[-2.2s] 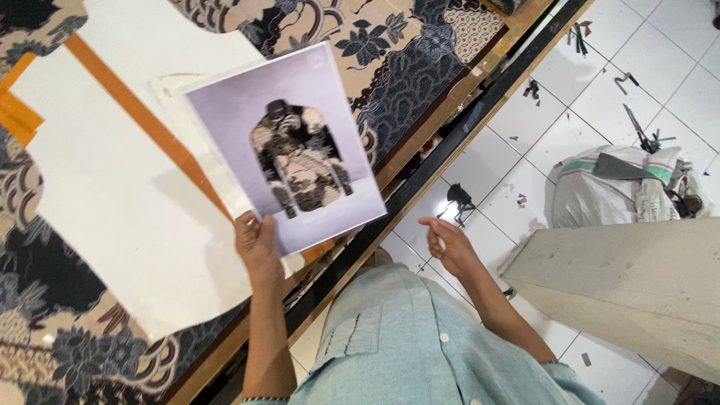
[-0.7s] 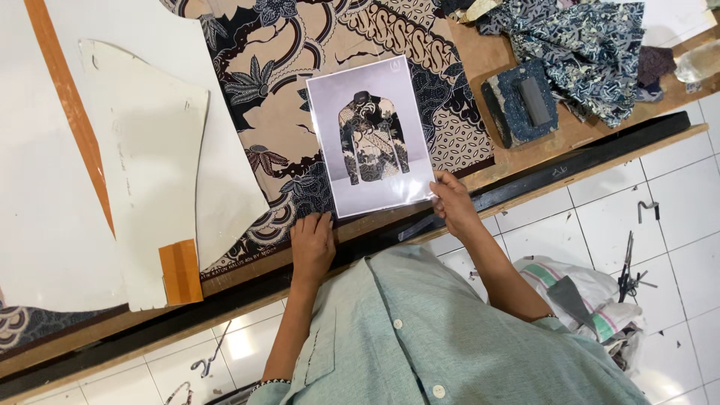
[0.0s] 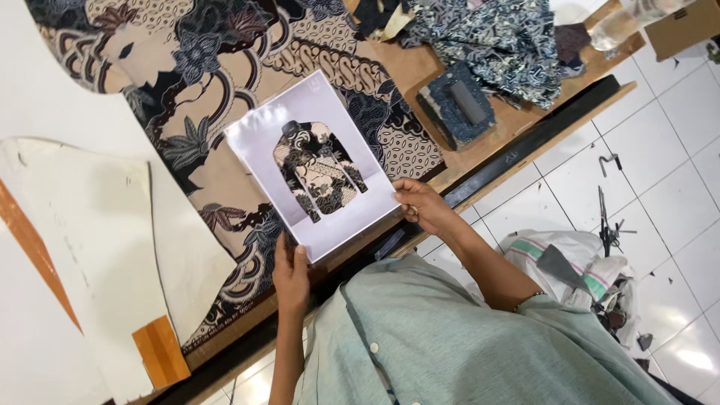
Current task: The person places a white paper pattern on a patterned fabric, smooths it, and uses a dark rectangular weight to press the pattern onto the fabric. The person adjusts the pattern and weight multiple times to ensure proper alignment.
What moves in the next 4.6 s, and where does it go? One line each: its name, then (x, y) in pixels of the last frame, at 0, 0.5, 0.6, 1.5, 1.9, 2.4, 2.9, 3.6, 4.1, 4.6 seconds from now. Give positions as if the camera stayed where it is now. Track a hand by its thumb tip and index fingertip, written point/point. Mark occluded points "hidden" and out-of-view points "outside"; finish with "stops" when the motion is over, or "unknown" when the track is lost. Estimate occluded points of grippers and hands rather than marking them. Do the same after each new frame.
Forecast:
laminated shirt photo: (315, 165) (291, 167) (290, 168) (311, 146) (324, 135) (332, 126) (369, 98) (399, 81) (426, 95) (426, 95)
dark rectangular weight with handle: (456, 106) (453, 112) (450, 117) (437, 118) (437, 158) (473, 179) (457, 172) (431, 164) (441, 167) (345, 113)
left hand: (301, 249)/(285, 235) (290, 243)/(281, 230) (288, 241)/(279, 228) (297, 217)/(291, 200) (309, 209)/(298, 194) (323, 203)/(320, 194) (347, 173)/(344, 163) (371, 156)/(361, 141) (302, 218)/(285, 206) (363, 268)/(338, 250)
right hand: (395, 194)/(391, 192) (441, 144)/(470, 122) (451, 130)/(473, 121) (434, 122)/(459, 118) (436, 166)/(460, 166) (472, 181)/(491, 179) (454, 179)/(480, 186) (427, 175)/(452, 183) (452, 177)/(465, 182) (385, 254)/(396, 255)

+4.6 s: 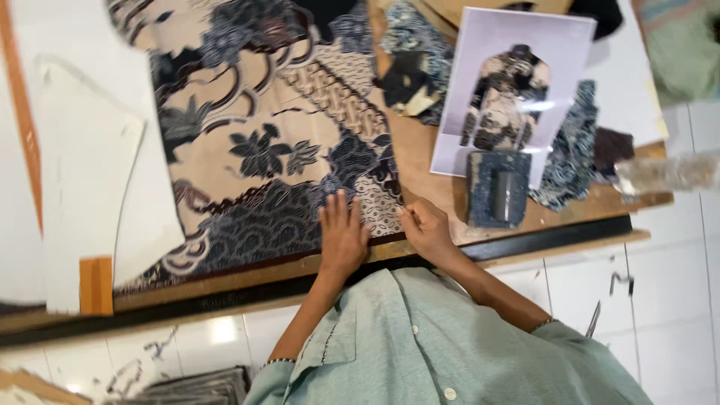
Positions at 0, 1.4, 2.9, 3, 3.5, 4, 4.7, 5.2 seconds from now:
small sleeve pattern with orange tape patch: (88, 180) (88, 180) (88, 180) (88, 180) (94, 63) (111, 67) (120, 73) (96, 58)
left hand: (370, 225)/(355, 199) (198, 299)/(202, 287) (95, 179)/(90, 168) (98, 180)/(93, 169) (104, 187)/(96, 174) (112, 184)/(106, 172) (121, 183)/(115, 170) (112, 174)/(109, 162)
right hand: (399, 211)/(408, 217) (239, 251)/(237, 252) (184, 184)/(183, 179) (184, 184)/(184, 180) (177, 180)/(179, 178) (179, 183)/(179, 182) (184, 185)/(185, 183) (192, 177)/(195, 175)

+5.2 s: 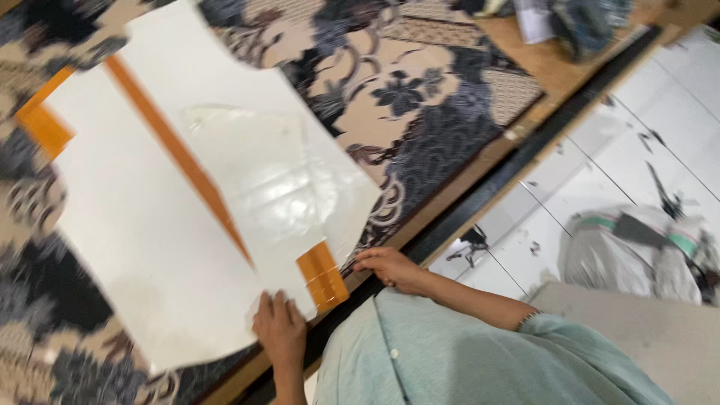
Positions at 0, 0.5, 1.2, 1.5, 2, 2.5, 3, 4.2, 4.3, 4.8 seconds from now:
white tailor's chalk: hidden hidden hidden hidden (401, 159) (378, 162) (297, 193) (238, 356) (225, 357) (162, 358)
small sleeve pattern with orange tape patch: (268, 197) (274, 194) (308, 175) (314, 140) (296, 132) (274, 138) stops
left hand: (291, 303)/(281, 294) (298, 292)/(286, 284) (338, 256)/(316, 245) (346, 243)/(334, 233) (345, 248)/(340, 243) (351, 258)/(346, 252) (344, 322)/(337, 318) outside outside outside
right hand: (365, 264)/(358, 261) (362, 258)/(355, 260) (386, 222)/(383, 218) (397, 178)/(390, 172) (398, 132)/(383, 146) (381, 161)/(360, 151) (284, 193)/(279, 193) (236, 354)/(225, 352) (199, 355)/(190, 354) (60, 351)/(61, 339)

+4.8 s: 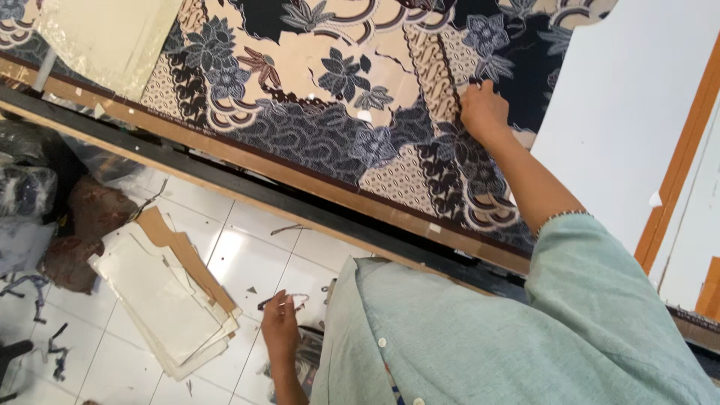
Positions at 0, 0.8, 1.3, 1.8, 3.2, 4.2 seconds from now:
white tailor's chalk: (518, 191) (435, 97) (349, 99) (340, 102) hidden hidden
glossy off-white shirt front pattern: (107, 39) (107, 39) (107, 39) outside outside outside
left hand: (289, 299)/(284, 292) (160, 146)/(157, 137) (172, 108)/(164, 81) (170, 105)/(161, 64) (162, 98)/(160, 76) (167, 105)/(165, 86)
right hand: (466, 103)/(474, 98) (458, 109)/(458, 107) (380, 129)/(387, 124) (378, 134)/(384, 132) (571, 167)/(572, 161) (559, 166)/(561, 170)

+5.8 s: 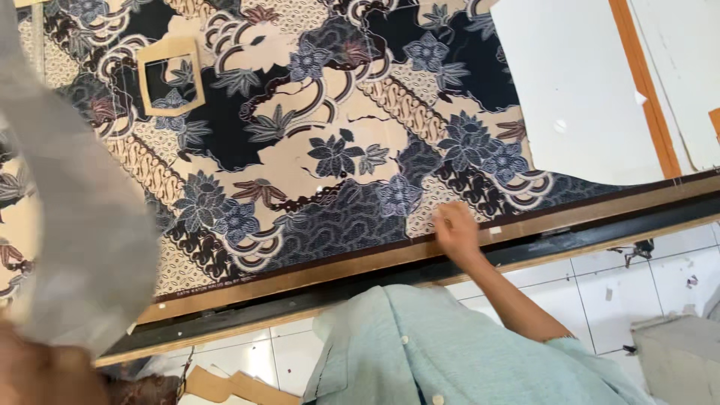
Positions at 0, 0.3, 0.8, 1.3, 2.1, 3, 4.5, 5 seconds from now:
glossy off-white shirt front pattern: (73, 208) (328, 157) (397, 121) (406, 127) (399, 111) (406, 145) (409, 158) (410, 158)
left hand: (39, 360)/(44, 344) (221, 265)/(235, 249) (330, 250)/(322, 247) (351, 246)/(354, 247) (356, 216)/(344, 209) (358, 215)/(343, 219) stops
right hand: (437, 217)/(439, 212) (400, 219)/(388, 210) (474, 178)/(478, 167) (489, 201)/(487, 178) (483, 170)/(486, 155) stops

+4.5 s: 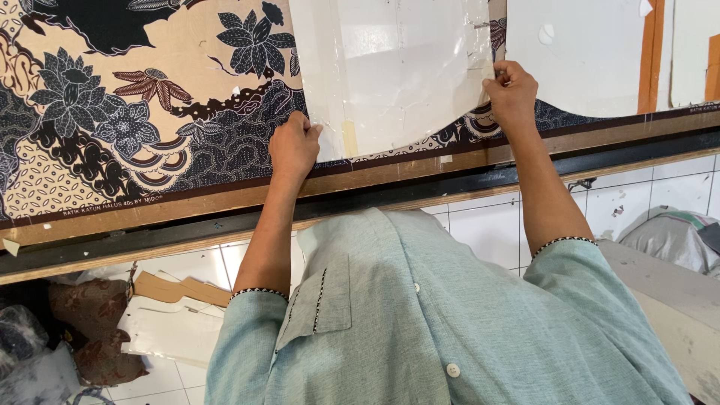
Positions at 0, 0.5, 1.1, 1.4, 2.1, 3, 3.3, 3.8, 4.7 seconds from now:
glossy off-white shirt front pattern: (391, 56) (392, 56) (390, 9) outside (387, 3) (390, 59) stops
right hand: (486, 81)/(488, 69) (487, 80)/(491, 67) (487, 82)/(494, 67) (488, 80)/(495, 64) (487, 83)/(496, 67) (486, 86)/(493, 74) (486, 83)/(493, 73) (503, 98)/(505, 96) (491, 105)/(495, 101)

